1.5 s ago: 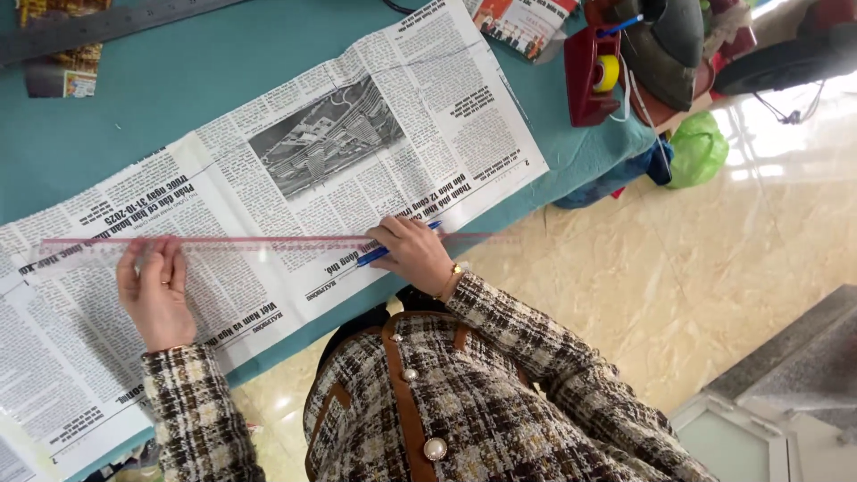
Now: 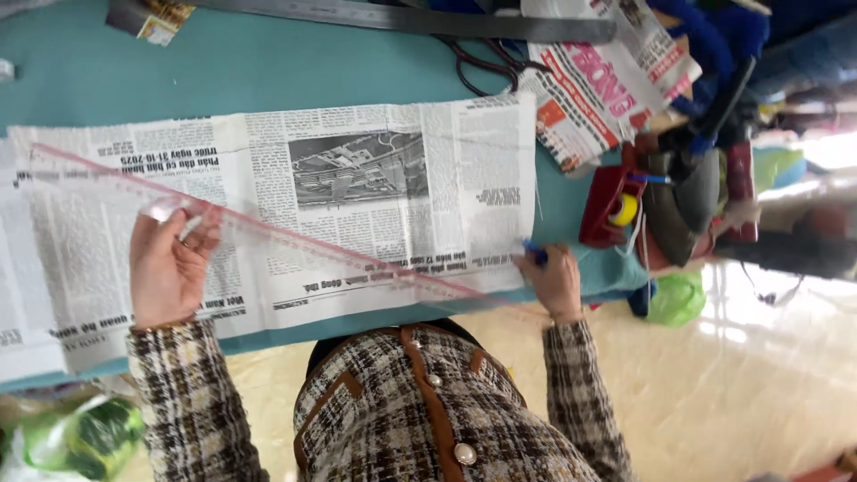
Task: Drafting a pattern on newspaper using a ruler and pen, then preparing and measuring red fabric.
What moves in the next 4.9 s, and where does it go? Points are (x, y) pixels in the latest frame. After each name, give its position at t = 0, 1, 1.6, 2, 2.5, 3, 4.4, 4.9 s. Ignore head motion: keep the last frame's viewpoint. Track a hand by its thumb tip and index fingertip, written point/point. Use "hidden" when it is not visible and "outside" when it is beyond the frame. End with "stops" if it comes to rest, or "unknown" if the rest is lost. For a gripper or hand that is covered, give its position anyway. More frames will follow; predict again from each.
clear plastic ruler with red markings: (281, 244) (292, 180) (332, 154) (330, 145) (329, 144) (331, 143) (327, 129) (329, 112)
blue ballpoint pen: (536, 252) (619, 158) (573, 129) (563, 124) (564, 123) (567, 125) (563, 131) (547, 132)
long newspaper pattern sheet: (228, 228) (268, 226) stops
left hand: (181, 214)/(173, 201) (264, 185)/(242, 177) (262, 165)/(231, 161) (263, 154)/(232, 148) (267, 152)/(234, 146) (265, 151)/(234, 147) (260, 134)/(231, 127) (262, 113)/(235, 110)
right hand: (514, 262)/(537, 260) (623, 148)/(599, 148) (568, 122)/(565, 125) (554, 118)/(552, 125) (555, 118)/(555, 126) (562, 119)/(560, 126) (556, 126)/(556, 131) (542, 128)/(539, 130)

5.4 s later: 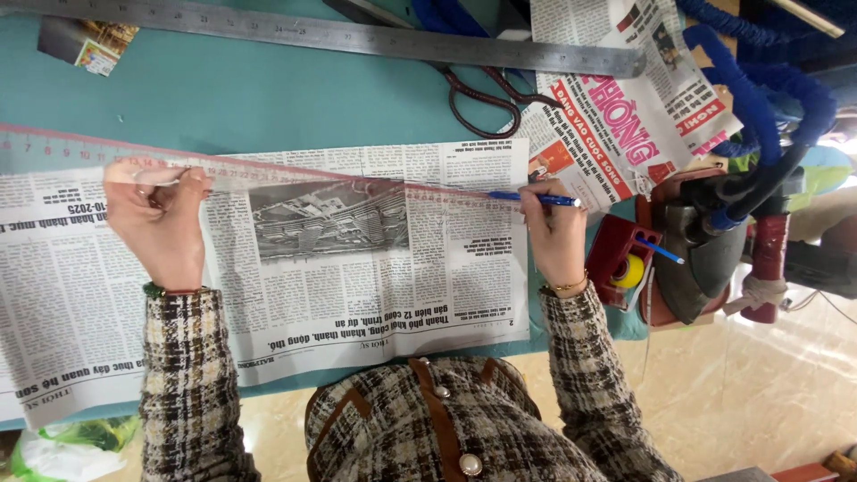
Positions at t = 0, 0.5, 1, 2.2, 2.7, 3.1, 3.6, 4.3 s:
clear plastic ruler with red markings: (268, 175) (263, 167) (221, 175) (208, 221) (184, 217) (188, 215) (184, 222) (199, 253)
blue ballpoint pen: (536, 199) (506, 193) (471, 184) (405, 171) (420, 173) (369, 175) (379, 174) (443, 179)
left hand: (201, 167)/(161, 174) (205, 158)/(168, 168) (206, 171)/(171, 176) (209, 215)/(185, 220) (195, 202)/(167, 206) (195, 205)/(170, 207) (194, 210)/(170, 214) (203, 236)/(183, 245)
right hand: (527, 195)/(525, 193) (500, 191)/(498, 190) (459, 181)/(454, 181) (391, 171)/(387, 172) (413, 168)/(409, 173) (360, 173)/(357, 177) (367, 171)/(366, 175) (429, 178)/(432, 183)

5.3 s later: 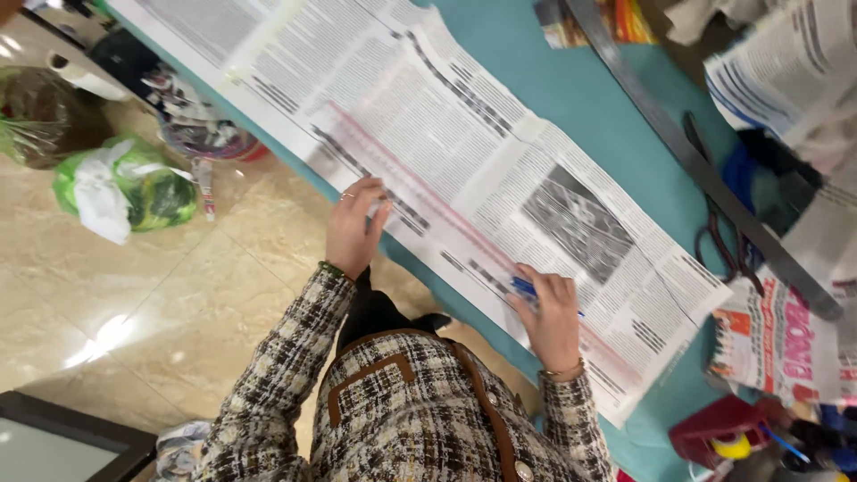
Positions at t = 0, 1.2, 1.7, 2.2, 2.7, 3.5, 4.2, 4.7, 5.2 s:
clear plastic ruler with red markings: (469, 241) (437, 196) (428, 179) (427, 174) (423, 165) stops
blue ballpoint pen: (536, 293) (482, 225) (550, 106) outside outside outside outside outside outside
long newspaper pattern sheet: (375, 120) (323, 76) (308, 53) stops
long curved metal ruler: (669, 134) (669, 134) (669, 134) (646, 40) outside outside stops
left hand: (389, 202)/(385, 193) outside (330, 144)/(325, 87) (316, 121)/(331, 88) outside outside outside unknown
right hand: (509, 296)/(520, 266) (456, 226)/(485, 202) (538, 107)/(562, 80) outside outside outside outside outside outside

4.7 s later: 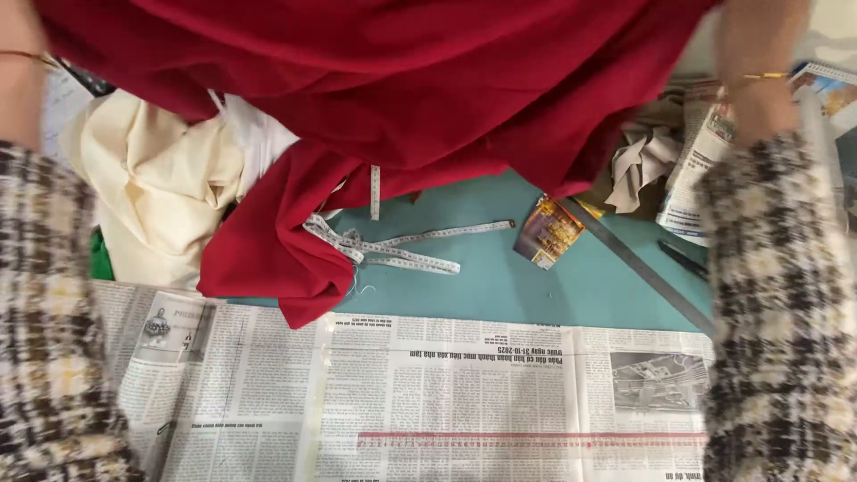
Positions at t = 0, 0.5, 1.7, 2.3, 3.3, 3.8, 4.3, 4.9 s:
blue ballpoint pen: (562, 169) (573, 113) (694, 76) (556, 171) (541, 205) (480, 274) (527, 253) (664, 180)
red fabric garment: (388, 87) (366, 182) (355, 164) (372, 209) (365, 246) (364, 263) (362, 298) (397, 284)
right hand: (658, 37)/outside (556, 129)/(575, 95) (704, 106)/(686, 68) (534, 189)/(555, 159) (538, 219)/(530, 197) (465, 293)/(461, 259) (522, 250)/(514, 248) (621, 189)/(681, 196)

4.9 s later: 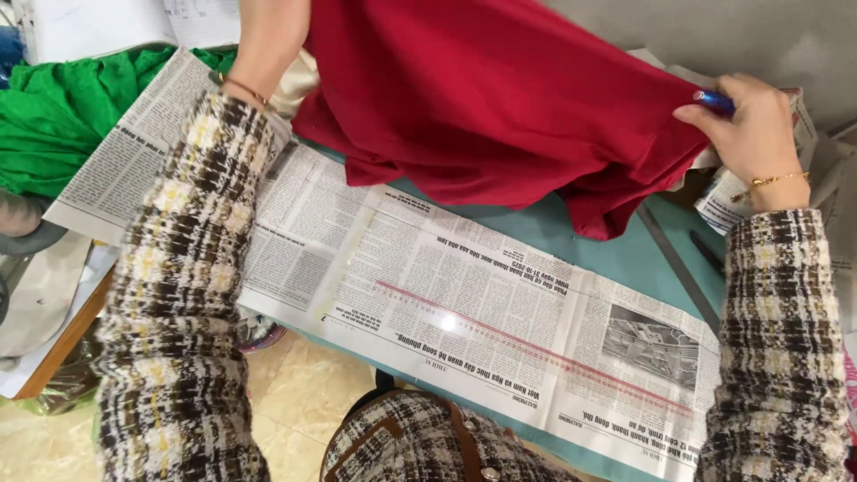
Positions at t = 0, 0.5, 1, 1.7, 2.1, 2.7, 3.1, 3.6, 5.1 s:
clear plastic ruler with red markings: (542, 359) (542, 359) (542, 359) (542, 359) (542, 359) (546, 352) (548, 360) (629, 409) (535, 302)
blue ballpoint pen: (714, 102) (604, 128) (528, 146) (608, 264) (603, 270) (591, 348) (582, 361) (653, 407) (596, 333)
red fabric garment: (475, 107) (550, 167) (444, 220) (455, 222) (458, 222) (459, 217) (453, 225) (451, 229) (465, 230)
left hand: (317, 14)/(312, 15) (442, 153)/(453, 180) (315, 292)/(314, 296) (348, 206)/(347, 211) (365, 221)/(361, 224) (351, 236)/(348, 245) (349, 266)/(339, 251) (444, 380)/(476, 361) (348, 232)/(352, 239)
right hand: (674, 106)/(724, 119) (792, 15)/(785, 9) (519, 154)/(532, 142) (591, 262)/(601, 274) (589, 265)/(598, 275) (567, 359)/(581, 340) (561, 379)/(575, 356) (637, 405)/(639, 398) (560, 341)/(568, 312)

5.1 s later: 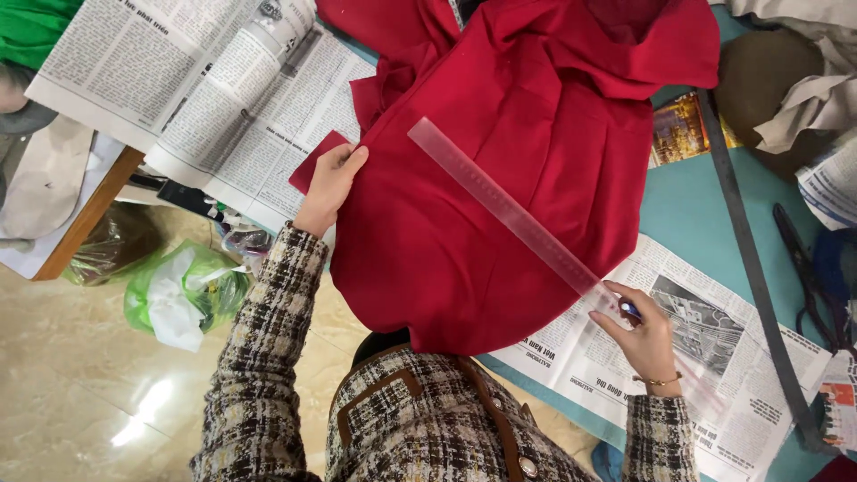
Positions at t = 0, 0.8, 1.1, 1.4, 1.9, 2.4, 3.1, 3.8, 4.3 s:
clear plastic ruler with red markings: (569, 268) (592, 270) (593, 267) (575, 269) (551, 289) (546, 280) (543, 270) stops
blue ballpoint pen: (631, 311) (640, 312) (640, 318) (629, 313) (620, 324) (593, 301) (582, 291) stops
red fabric garment: (502, 167) (496, 168) (499, 175) (484, 177) (492, 171) (491, 178) stops
left hand: (365, 152)/(369, 161) (372, 227)/(360, 199) (391, 213)/(353, 168) (440, 345)/(460, 312) (355, 182)/(338, 173) (344, 178)/(347, 182) (357, 181)/(354, 184) (353, 183)/(353, 185) (342, 174)/(352, 177)
right hand: (586, 312)/(603, 282) (601, 310)/(617, 283) (601, 309)/(621, 280) (589, 310)/(605, 279) (588, 327)/(593, 297) (570, 307)/(567, 279) (561, 295)/(558, 266) (559, 302)/(557, 270) (561, 303)/(558, 271)

